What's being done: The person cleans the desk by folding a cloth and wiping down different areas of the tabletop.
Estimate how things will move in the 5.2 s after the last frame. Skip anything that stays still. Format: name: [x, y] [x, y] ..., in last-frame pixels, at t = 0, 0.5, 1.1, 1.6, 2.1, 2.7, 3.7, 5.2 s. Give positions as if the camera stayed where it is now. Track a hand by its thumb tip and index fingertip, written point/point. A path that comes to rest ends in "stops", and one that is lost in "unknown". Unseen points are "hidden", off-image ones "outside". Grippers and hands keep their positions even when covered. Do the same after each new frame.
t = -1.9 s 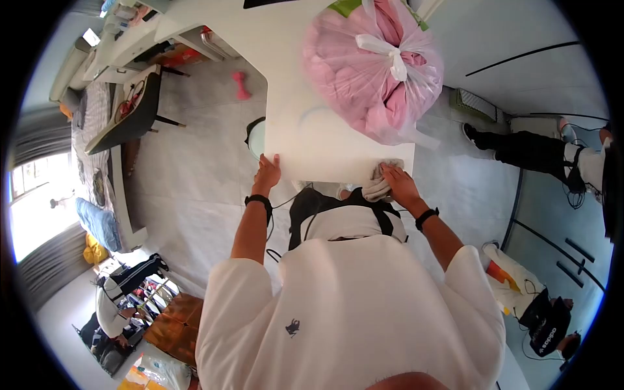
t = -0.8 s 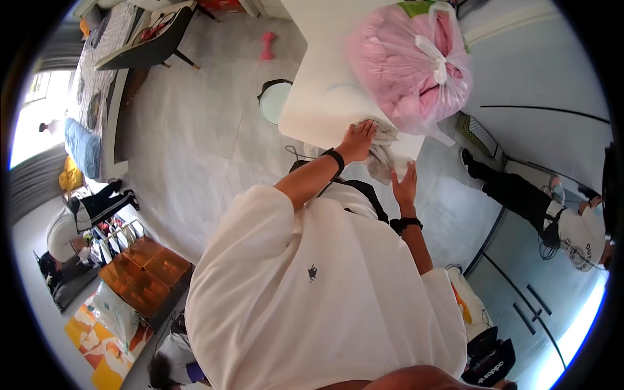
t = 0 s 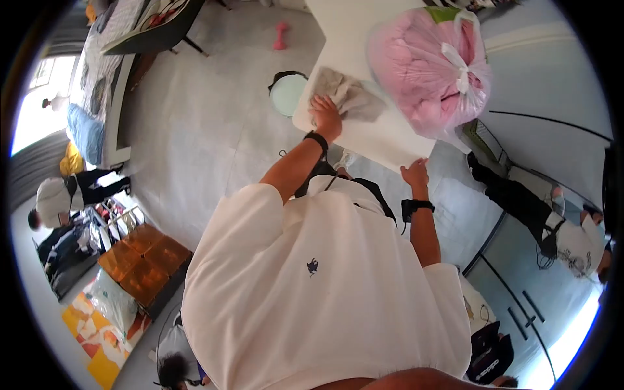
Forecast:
grey-beige cleaning cloth: [344, 95] [375, 122] [397, 142] [350, 114] [386, 128] [342, 102] [363, 118] [335, 103]
left hand: [334, 119]/[325, 97] [363, 151]/[358, 131] [314, 121]/[295, 98] [309, 136]/[298, 99] [308, 136]/[299, 98] [307, 135]/[299, 96] [305, 140]/[303, 101] [344, 152]/[324, 115]
right hand: [402, 167]/[422, 158] [370, 146]/[380, 119] [403, 158]/[408, 149] [343, 148]/[352, 130] [388, 141]/[402, 118] [341, 115]/[346, 95] [357, 134]/[373, 108] [332, 119]/[340, 88]

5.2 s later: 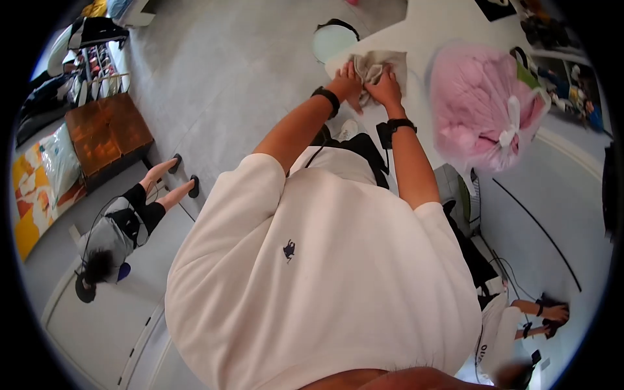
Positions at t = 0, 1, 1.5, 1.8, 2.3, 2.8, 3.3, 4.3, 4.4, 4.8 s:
grey-beige cleaning cloth: [377, 72] [385, 126] [381, 107] [392, 142] [397, 113] [393, 110] [389, 110] [395, 72] stops
plastic bag of pink fabric: [486, 105] [486, 105] [486, 105] [486, 105] [486, 105] [486, 105] [486, 105] [473, 98] [466, 109] [420, 145]
left hand: [356, 118]/[359, 76] [357, 149]/[372, 133] [365, 140]/[361, 114] [380, 167]/[380, 142] [392, 146]/[382, 118] [379, 150]/[381, 115] [385, 131]/[382, 94] [384, 77]/[390, 53] [383, 77]/[390, 53] [390, 64]/[402, 47]
right hand: [365, 83]/[390, 63] [374, 144]/[387, 122] [377, 120]/[400, 89] [389, 150]/[403, 117] [395, 125]/[400, 107] [394, 110]/[404, 91] [449, 167]/[453, 146] [498, 151]/[502, 148] [494, 167]/[499, 164] [449, 204]/[457, 207]

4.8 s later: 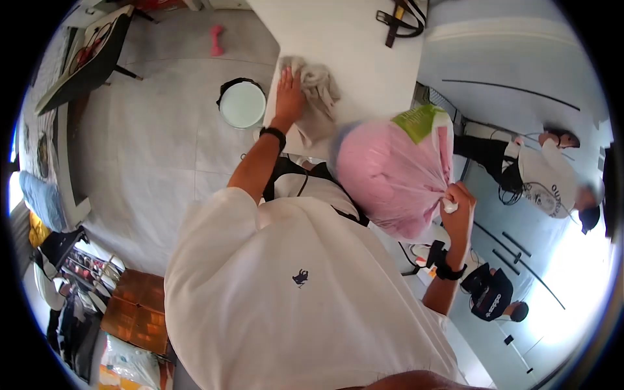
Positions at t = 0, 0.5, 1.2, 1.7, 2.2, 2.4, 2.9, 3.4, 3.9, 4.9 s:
grey-beige cleaning cloth: [311, 96] [323, 47] [350, 69] [341, 86] [304, 102] [325, 101] [324, 110] [314, 128] [318, 128] [380, 161]
plastic bag of pink fabric: [393, 173] [400, 165] [400, 168] [403, 164] [407, 162] [403, 163] [393, 168] [442, 130] [371, 56] [376, 80]
left hand: [301, 94]/[297, 71] [322, 46]/[306, 26] [334, 64]/[340, 49] [321, 105]/[341, 91] [284, 117]/[299, 99] [314, 109]/[326, 91] [310, 123]/[319, 103] [290, 145]/[309, 132] [303, 139]/[323, 129] [383, 170]/[371, 162]
right hand: [446, 199]/[453, 198] [431, 200]/[439, 194] [424, 200]/[432, 193] [430, 194]/[435, 174] [434, 186]/[441, 173] [426, 187]/[436, 178] [434, 193]/[438, 197] [499, 142]/[498, 137] [410, 32]/[412, 40] [375, 170]/[393, 149]

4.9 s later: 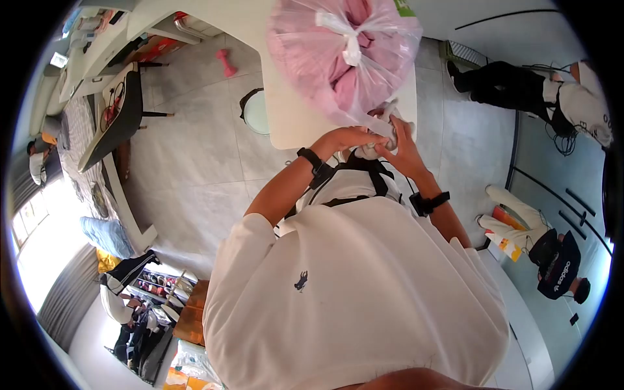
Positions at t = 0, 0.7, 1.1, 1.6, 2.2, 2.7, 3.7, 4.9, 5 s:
grey-beige cleaning cloth: [383, 135] [402, 94] [405, 84] [397, 101] [326, 135] [303, 144] [270, 100] [266, 93] [264, 91]
left hand: [385, 144]/[379, 138] [372, 110]/[375, 99] [373, 121]/[371, 102] [351, 147]/[351, 124] [307, 178]/[298, 153] [305, 178]/[300, 155] [273, 123]/[260, 107] [252, 110]/[266, 90] [249, 105]/[257, 95]
right hand: [380, 146]/[393, 117] [392, 99]/[393, 80] [397, 91]/[393, 77] [401, 113]/[395, 101] [320, 149]/[324, 133] [301, 153]/[308, 143] [265, 111]/[270, 89] [259, 104]/[272, 88] [258, 100]/[270, 82]

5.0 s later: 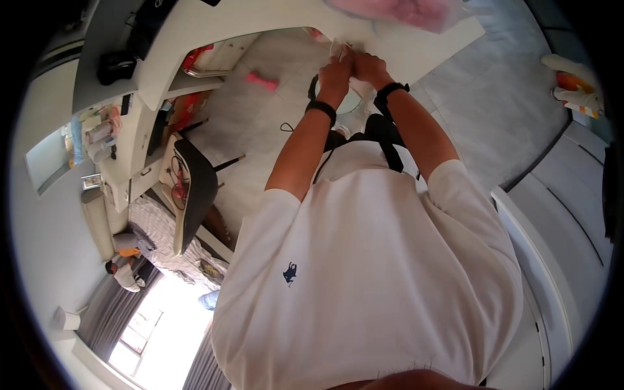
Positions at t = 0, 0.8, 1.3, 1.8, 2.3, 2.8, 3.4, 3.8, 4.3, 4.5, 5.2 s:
grey-beige cleaning cloth: [346, 54] [435, 81] [391, 96] [309, 45] [271, 12] outside outside outside outside outside outside
left hand: [342, 74]/[343, 61] [419, 98]/[432, 83] [377, 95]/[380, 81] [314, 67]/[300, 34] [278, 25]/[262, 8] outside outside outside outside outside outside
right hand: [346, 66]/[344, 45] [437, 79]/[441, 70] [396, 85]/[402, 89] [315, 43]/[312, 44] [370, 39]/[376, 38] [377, 38]/[395, 43] [372, 41]/[402, 51] [372, 45]/[402, 53] [371, 49]/[400, 59] [371, 48]/[402, 57] [367, 59]/[397, 70]

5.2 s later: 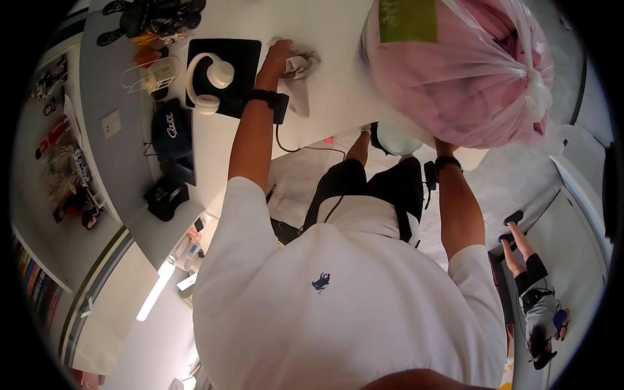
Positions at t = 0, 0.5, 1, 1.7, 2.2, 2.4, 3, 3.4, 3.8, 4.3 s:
grey-beige cleaning cloth: [297, 70] [292, 58] [309, 90] [337, 116] [453, 179] [458, 185] [460, 157] [489, 118] [472, 119] [471, 156]
left hand: [297, 58]/[289, 42] [284, 43]/[277, 35] [312, 78]/[297, 69] [339, 106]/[321, 102] [456, 175]/[454, 162] [459, 185]/[456, 162] [416, 180]/[433, 169] [338, 165]/[331, 144] [309, 162]/[300, 141] [361, 170]/[363, 158]
right hand: [431, 121]/[459, 118] [432, 120]/[461, 119] [432, 117]/[462, 119] [452, 111]/[460, 114] [441, 195]/[459, 185] [454, 201]/[468, 191] [449, 160]/[454, 148] [480, 111]/[487, 98] [464, 121]/[462, 105] [480, 157]/[480, 145]

